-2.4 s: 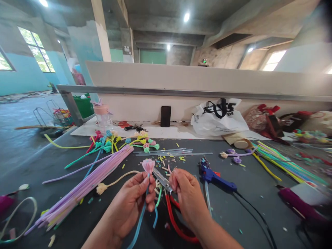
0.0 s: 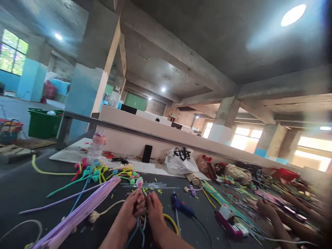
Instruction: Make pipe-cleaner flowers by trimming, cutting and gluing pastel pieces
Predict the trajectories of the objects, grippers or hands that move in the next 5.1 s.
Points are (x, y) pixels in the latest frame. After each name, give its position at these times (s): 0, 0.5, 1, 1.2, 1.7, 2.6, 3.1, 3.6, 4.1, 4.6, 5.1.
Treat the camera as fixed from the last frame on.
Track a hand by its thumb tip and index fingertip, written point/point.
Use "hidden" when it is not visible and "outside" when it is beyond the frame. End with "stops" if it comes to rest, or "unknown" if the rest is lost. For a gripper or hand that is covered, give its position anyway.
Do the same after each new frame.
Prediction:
pink pipe-cleaner flower with blue stem: (140, 183) (154, 180) (155, 178) (153, 183) (154, 185) (155, 186) (155, 186) (154, 185) (153, 185) (153, 185) (150, 185)
left hand: (143, 191)/(140, 196) (154, 184)/(154, 189) (155, 182)/(152, 188) (151, 188)/(151, 195) (150, 193)/(154, 190) (150, 192)/(151, 191) (151, 188)/(152, 190) (153, 187)/(151, 186) (151, 187)/(149, 189) (153, 190)/(153, 194) (147, 191)/(147, 198)
right hand: (147, 194)/(147, 202) (164, 177)/(162, 182) (160, 182)/(158, 189) (160, 183)/(155, 185) (155, 187)/(150, 189) (155, 188)/(151, 184) (154, 190)/(151, 184) (154, 190)/(152, 184) (156, 188)/(151, 186) (154, 188)/(149, 187) (156, 189)/(156, 190)

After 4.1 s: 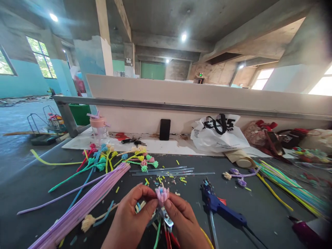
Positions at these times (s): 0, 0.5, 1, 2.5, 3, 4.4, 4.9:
pink pipe-cleaner flower with blue stem: (162, 195) (163, 192) (158, 189) (162, 192) (164, 197) (167, 210) (169, 204)
left hand: (156, 198)/(155, 201) (163, 201)/(164, 206) (153, 199)/(154, 210) (159, 204)/(158, 204) (162, 201)/(158, 206) (159, 210)/(155, 211) (168, 207)/(161, 202)
right hand: (165, 202)/(157, 194) (164, 199)/(155, 196) (167, 200)/(166, 204) (177, 192)/(174, 188) (171, 202)/(167, 190) (174, 233)/(168, 199) (171, 211)/(170, 202)

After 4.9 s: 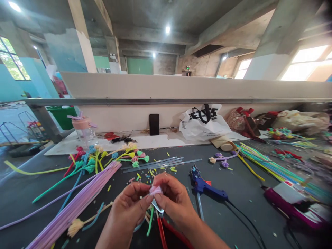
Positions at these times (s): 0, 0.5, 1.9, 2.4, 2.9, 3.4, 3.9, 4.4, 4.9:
pink pipe-cleaner flower with blue stem: (155, 191) (157, 194) (144, 200) (147, 206) (148, 204) (151, 203) (149, 194) (149, 197) (142, 201)
left hand: (154, 193)/(149, 190) (153, 193)/(149, 199) (138, 204)/(139, 209) (139, 203)/(141, 201) (140, 202)/(141, 200) (142, 200)/(142, 200) (144, 190)/(141, 195) (143, 194)/(140, 199) (137, 203)/(140, 203)
right hand: (155, 196)/(155, 188) (153, 198)/(155, 196) (157, 205)/(154, 207) (160, 205)/(154, 216) (159, 209)/(153, 210) (160, 201)/(155, 210) (157, 198)/(154, 200) (158, 201)/(155, 209) (170, 197)/(163, 198)

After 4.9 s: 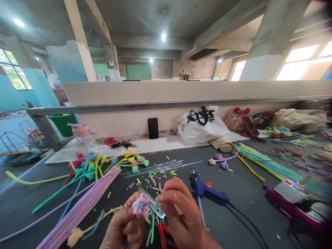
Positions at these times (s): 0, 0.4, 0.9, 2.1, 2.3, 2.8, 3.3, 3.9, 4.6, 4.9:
pink pipe-cleaner flower with blue stem: (141, 206) (144, 217) (142, 228) (151, 240) (151, 229) (150, 229) (148, 244) (146, 229) (141, 218) (141, 223)
left hand: (135, 209)/(138, 208) (139, 217)/(141, 212) (139, 217)/(137, 219) (147, 224)/(142, 226) (147, 216)/(142, 219) (147, 220)/(143, 218) (146, 232)/(144, 228) (142, 223)/(142, 218) (139, 211)/(135, 212) (141, 214)/(137, 214)
right hand: (166, 201)/(160, 203) (159, 205)/(154, 207) (155, 218)/(150, 221) (155, 221)/(155, 229) (159, 212)/(159, 221) (159, 220)/(151, 228) (157, 234)/(151, 243) (152, 220)/(148, 227) (153, 207)/(146, 212) (149, 216)/(144, 224)

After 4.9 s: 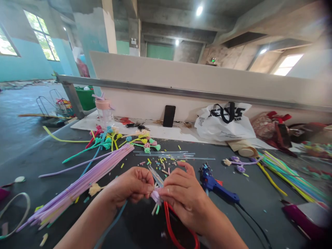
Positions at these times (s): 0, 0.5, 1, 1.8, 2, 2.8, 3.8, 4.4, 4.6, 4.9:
pink pipe-cleaner flower with blue stem: (156, 196) (156, 202) (159, 196) (163, 181) (172, 170) (168, 178) (150, 196) (149, 198) (148, 198) (155, 191)
left hand: (156, 189)/(151, 188) (155, 196)/(153, 194) (156, 188)/(152, 188) (163, 182)/(160, 179) (154, 169)/(150, 162) (145, 189)/(149, 184) (145, 193)/(145, 196) (143, 195)/(143, 200) (144, 193)/(143, 200) (146, 179)/(146, 181)
right hand: (164, 193)/(159, 197) (164, 199)/(162, 205) (167, 190)/(162, 194) (163, 184)/(157, 177) (175, 174)/(169, 179) (173, 179)/(168, 182) (158, 190)/(152, 201) (157, 194)/(153, 206) (158, 193)/(153, 205) (158, 189)/(154, 199)

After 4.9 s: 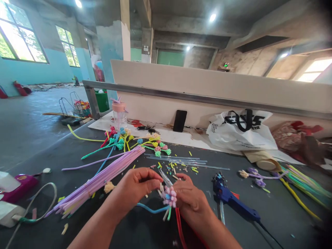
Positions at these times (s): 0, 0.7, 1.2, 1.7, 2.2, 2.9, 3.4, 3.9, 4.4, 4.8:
pink pipe-cleaner flower with blue stem: (170, 196) (175, 190) (173, 192) (172, 191) (177, 188) (175, 191) (176, 194) (179, 188) (177, 187) (175, 187)
left hand: (162, 183)/(161, 185) (173, 192)/(169, 196) (173, 192)/(166, 195) (171, 192)/(164, 195) (167, 187)/(168, 182) (163, 188)/(165, 193) (162, 191)/(172, 192) (157, 192)/(175, 184) (157, 192)/(174, 187) (160, 194)/(170, 189)
right hand: (172, 195)/(169, 205) (177, 191)/(169, 195) (179, 190)/(168, 190) (178, 191)/(167, 190) (172, 193)/(168, 199) (172, 197)/(167, 201) (174, 194)/(169, 203) (174, 194)/(169, 201) (176, 193)/(170, 201) (177, 188)/(175, 200)

